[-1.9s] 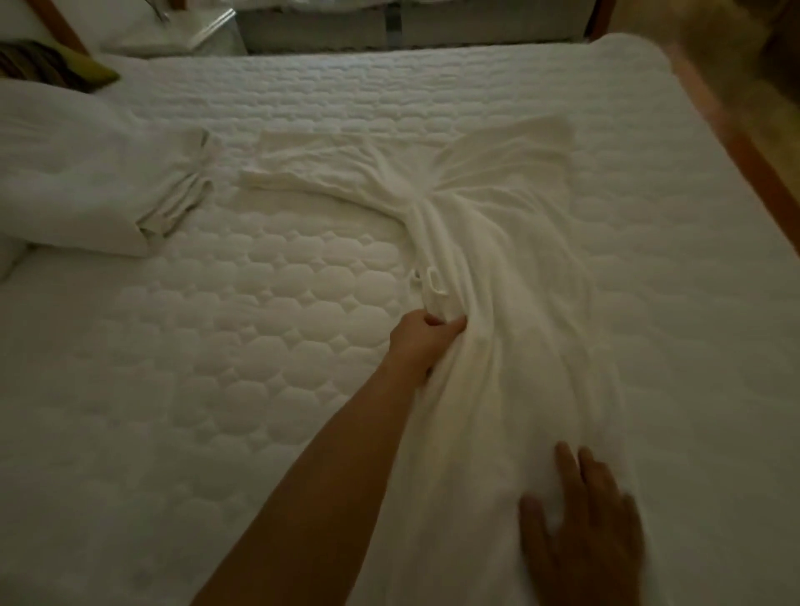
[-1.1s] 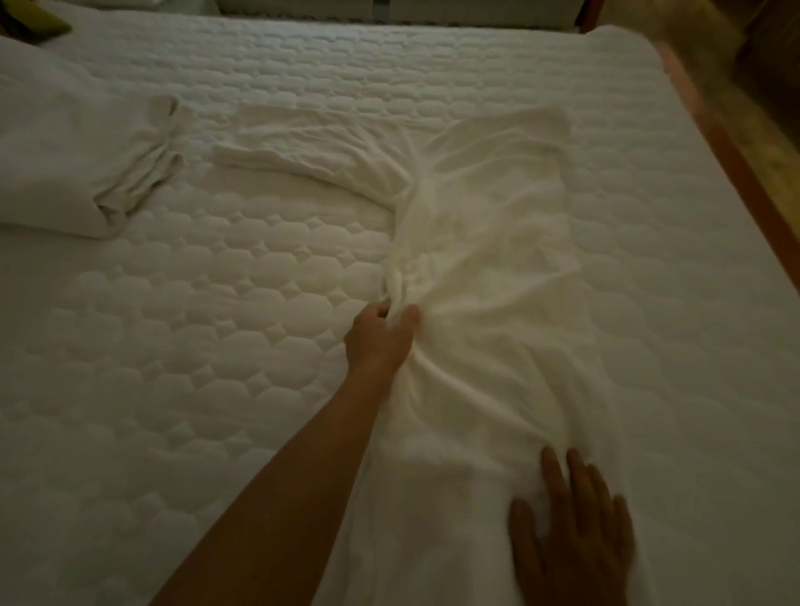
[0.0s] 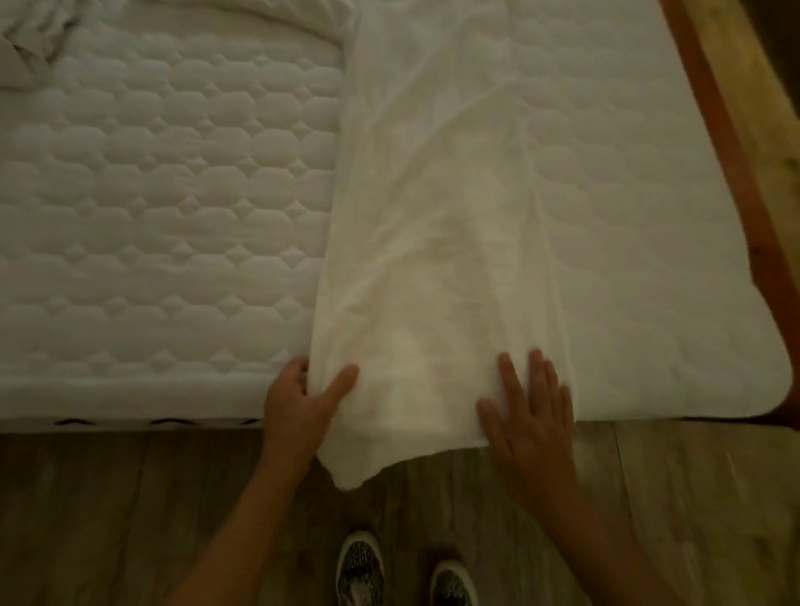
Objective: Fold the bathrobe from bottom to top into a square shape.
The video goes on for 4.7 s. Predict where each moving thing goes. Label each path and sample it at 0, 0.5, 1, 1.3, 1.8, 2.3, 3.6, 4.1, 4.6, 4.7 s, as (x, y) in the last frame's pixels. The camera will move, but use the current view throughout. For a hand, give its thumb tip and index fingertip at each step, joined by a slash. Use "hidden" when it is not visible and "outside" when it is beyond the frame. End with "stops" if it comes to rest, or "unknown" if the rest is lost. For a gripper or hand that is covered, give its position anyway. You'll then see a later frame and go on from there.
white bathrobe with belt loop: (438, 212) (442, 255) (447, 303) (475, 289) (503, 164) (446, 48) (431, 93) (418, 17) outside outside
left hand: (357, 366)/(328, 356) (356, 439)/(313, 421) (362, 459)/(347, 440) (346, 468)/(330, 415) (326, 409)/(353, 318) (343, 108)/(341, 137) (415, 157)/(407, 128) (309, 5)/(282, 26) outside outside
right hand: (486, 404)/(507, 357) (537, 428)/(575, 418) (556, 458)/(543, 440) (627, 459)/(634, 403) (710, 411)/(708, 348) (610, 83)/(606, 73) (446, 152)/(468, 121) (415, 42)/(430, 58) outside outside

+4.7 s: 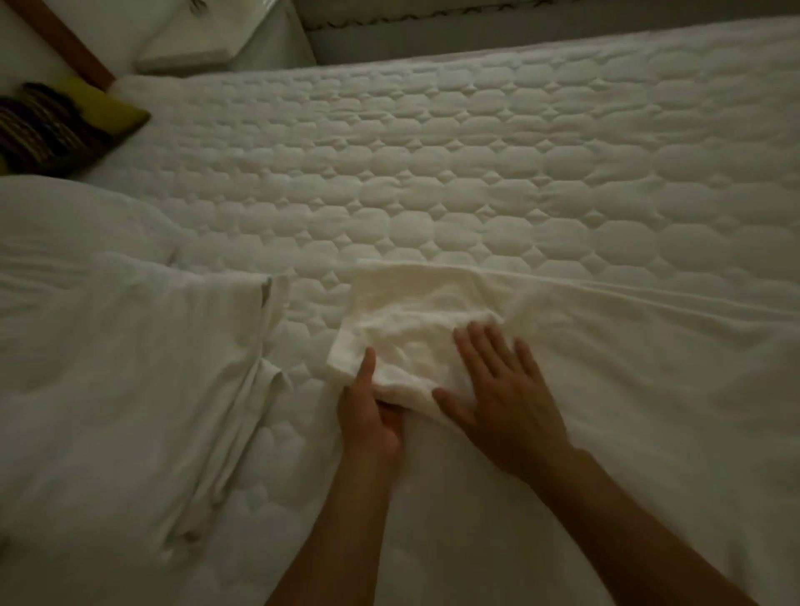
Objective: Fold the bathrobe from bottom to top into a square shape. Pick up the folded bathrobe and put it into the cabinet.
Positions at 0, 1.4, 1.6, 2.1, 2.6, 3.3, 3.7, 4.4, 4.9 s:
white bathrobe with belt loop: (612, 412) outside outside outside outside outside outside outside outside
left hand: (375, 344)/(383, 345) outside (780, 555)/(781, 456) outside outside outside outside outside outside
right hand: (440, 384)/(464, 327) outside outside outside outside unknown

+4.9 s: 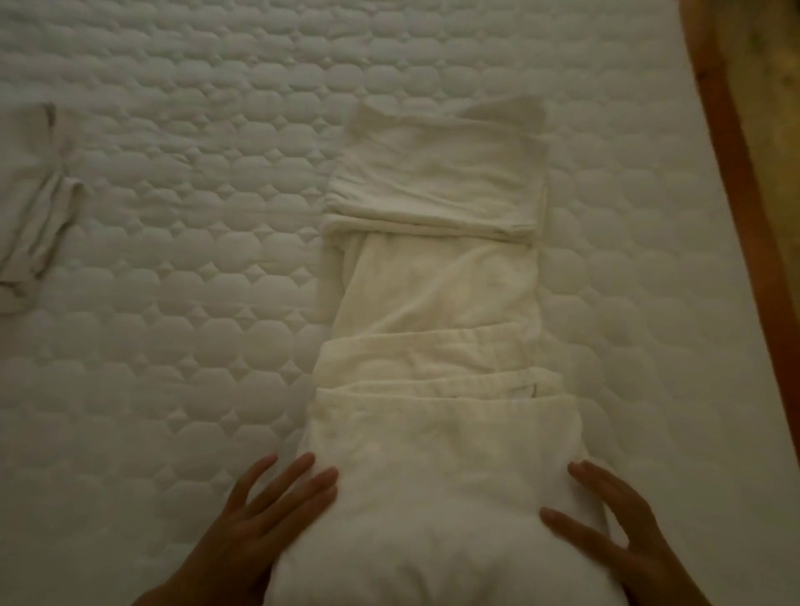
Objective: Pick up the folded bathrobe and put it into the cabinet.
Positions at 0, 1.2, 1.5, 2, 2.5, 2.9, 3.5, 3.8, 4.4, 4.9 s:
white bathrobe with belt loop: (438, 362) (453, 209) (452, 208) (451, 213) (454, 205) (451, 194) (449, 186) (446, 213) (446, 204) (444, 192)
left hand: (304, 535)/(331, 495) (436, 161)/(424, 121) (429, 155)/(400, 122) (385, 123)/(348, 142) (380, 110)/(349, 108) (395, 168)/(387, 137) (429, 154)/(420, 136) (423, 123)/(401, 99) (384, 161)/(350, 190) (381, 148)/(371, 149)
right hand: (569, 554)/(543, 513) (476, 150)/(496, 116) (487, 146)/(512, 115) (527, 119)/(544, 142) (531, 107)/(573, 95) (477, 153)/(501, 118) (452, 151)/(464, 108) (471, 124)/(499, 94) (507, 171)/(531, 198) (516, 172)/(513, 177)

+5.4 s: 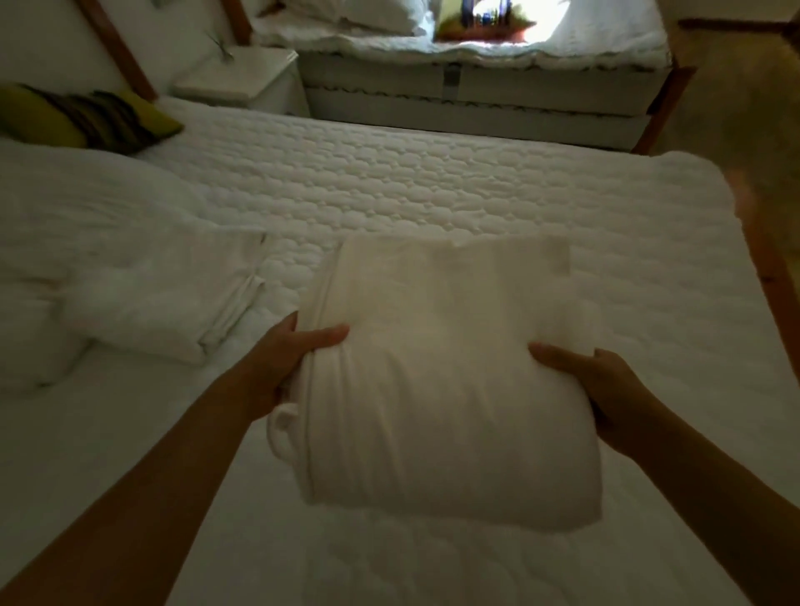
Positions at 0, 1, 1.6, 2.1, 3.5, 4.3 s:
white bathrobe with belt loop: (444, 381) (87, 304) (158, 261) (158, 267) (206, 313) (98, 351)
left hand: (353, 330)/(340, 315) (22, 262)/(43, 256) (113, 233)/(120, 227) (114, 234)/(125, 239) (140, 278)/(175, 297) (16, 292)/(91, 309)
right hand: (532, 349)/(536, 347) (128, 284)/(174, 288) (185, 252)/(221, 263) (185, 256)/(232, 273) (226, 321)/(278, 319) (126, 378)/(188, 363)

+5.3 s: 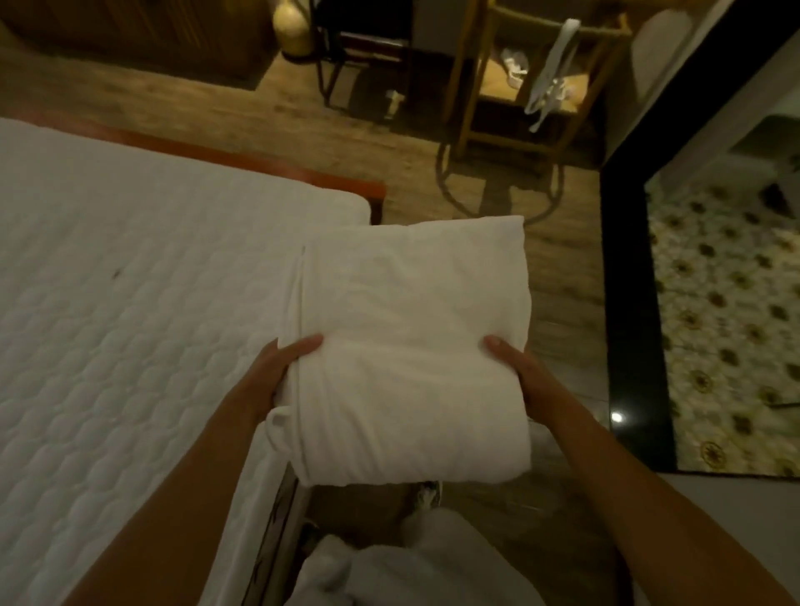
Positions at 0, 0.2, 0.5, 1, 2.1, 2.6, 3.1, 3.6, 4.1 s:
white bathrobe with belt loop: (406, 350) (491, 315) (580, 264) (696, 179) outside outside outside outside outside
left hand: (324, 335)/(321, 336) (425, 288)/(409, 294) (529, 223)/(503, 233) (667, 125)/(627, 144) outside outside outside outside outside/(780, 40)
right hand: (481, 340)/(475, 339) (564, 320)/(548, 322) (653, 272)/(631, 282) (763, 189)/(737, 212) outside outside outside outside outside

